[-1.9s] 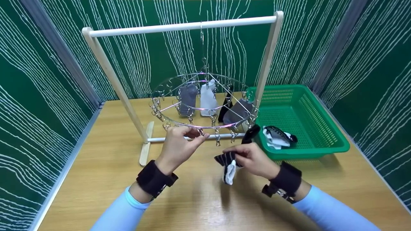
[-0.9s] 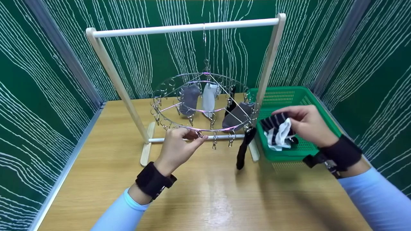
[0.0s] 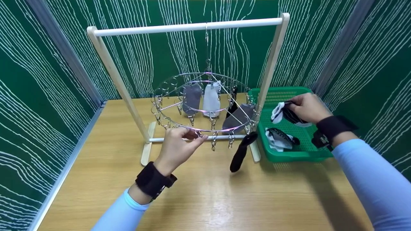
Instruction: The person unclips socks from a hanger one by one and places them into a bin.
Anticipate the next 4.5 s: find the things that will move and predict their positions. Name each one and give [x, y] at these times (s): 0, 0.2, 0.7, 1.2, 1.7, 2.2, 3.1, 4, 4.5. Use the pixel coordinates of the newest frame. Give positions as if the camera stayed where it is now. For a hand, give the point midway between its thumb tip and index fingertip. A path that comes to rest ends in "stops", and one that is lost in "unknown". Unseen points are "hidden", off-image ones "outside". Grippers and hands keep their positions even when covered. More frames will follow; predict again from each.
black and white striped sock: [285, 113] [278, 114] [274, 121] [277, 127] [280, 134] [280, 134] [280, 134] hidden hidden
left hand: [212, 136] [212, 136] [212, 136] [212, 136] [210, 137] [209, 137] [208, 138] [200, 142] [217, 133]
right hand: [294, 103] [293, 107] [293, 116] unknown

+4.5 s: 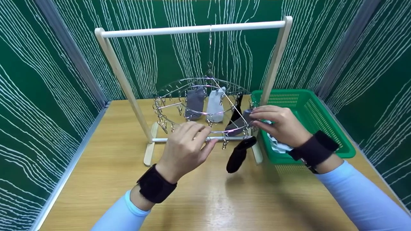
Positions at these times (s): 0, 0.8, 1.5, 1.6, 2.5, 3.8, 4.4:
round metal clip hanger: [205, 107] [210, 103] [213, 102] [213, 103] [210, 103] stops
left hand: [220, 133] [204, 128] [191, 123] [190, 123] [214, 140] [221, 142] [222, 142]
right hand: [260, 119] [252, 124] [253, 125] [253, 125] [249, 127] [250, 129] [250, 147]

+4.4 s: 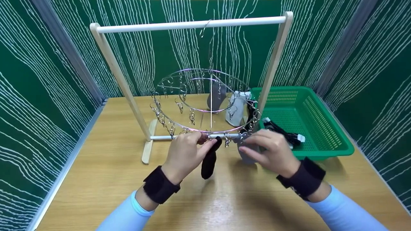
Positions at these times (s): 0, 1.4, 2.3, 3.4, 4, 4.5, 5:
black sock: [209, 159] [209, 162] [213, 162] [237, 168] [267, 149] [281, 125] [290, 111]
left hand: [220, 140] [218, 139] [214, 139] [208, 136] stops
right hand: [249, 145] [219, 157] [223, 160] [246, 164] [274, 144] [292, 121] [301, 109]

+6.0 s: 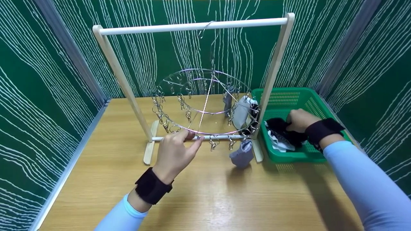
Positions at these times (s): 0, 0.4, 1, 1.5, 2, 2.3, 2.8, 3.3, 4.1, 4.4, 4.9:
left hand: [208, 137] [206, 137] [204, 137] [201, 137] [201, 138] [204, 137] [207, 132] [199, 132] [191, 124] [190, 123] [211, 140]
right hand: [298, 127] [295, 132] [289, 115] [273, 114] [261, 116] [260, 118] [259, 117] [256, 120] [258, 119] [256, 122] [254, 124]

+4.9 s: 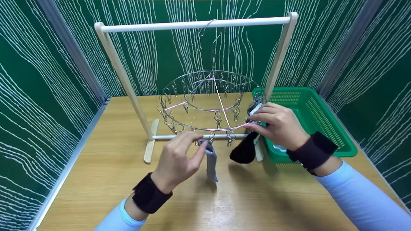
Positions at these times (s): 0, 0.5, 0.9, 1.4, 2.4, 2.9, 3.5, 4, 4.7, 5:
gray sock: [211, 161] [211, 161] [211, 161] [211, 161] [211, 161] [214, 160] [216, 161] [216, 168] [255, 158] [269, 143]
left hand: [212, 139] [221, 139] [221, 141] [222, 141] [222, 139] [222, 139] [220, 141] [216, 140] [212, 137] [212, 138]
right hand: [255, 123] [254, 123] [254, 124] [256, 125] [236, 158] [223, 163] [227, 165] [232, 163] [263, 147] [280, 133]

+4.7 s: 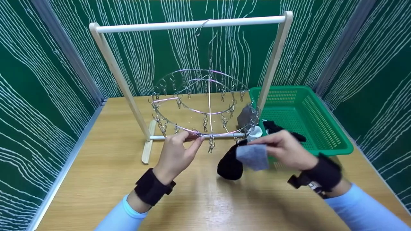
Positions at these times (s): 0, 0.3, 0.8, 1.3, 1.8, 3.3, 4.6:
gray sock: [253, 157] [266, 142] [283, 119] [287, 116] [285, 123] [282, 131] hidden
left hand: [210, 137] [210, 137] [210, 138] [210, 138] [209, 137] [208, 136] [200, 137]
right hand: [261, 146] [277, 131] [296, 110] [299, 106] [298, 117] [277, 112] [259, 116]

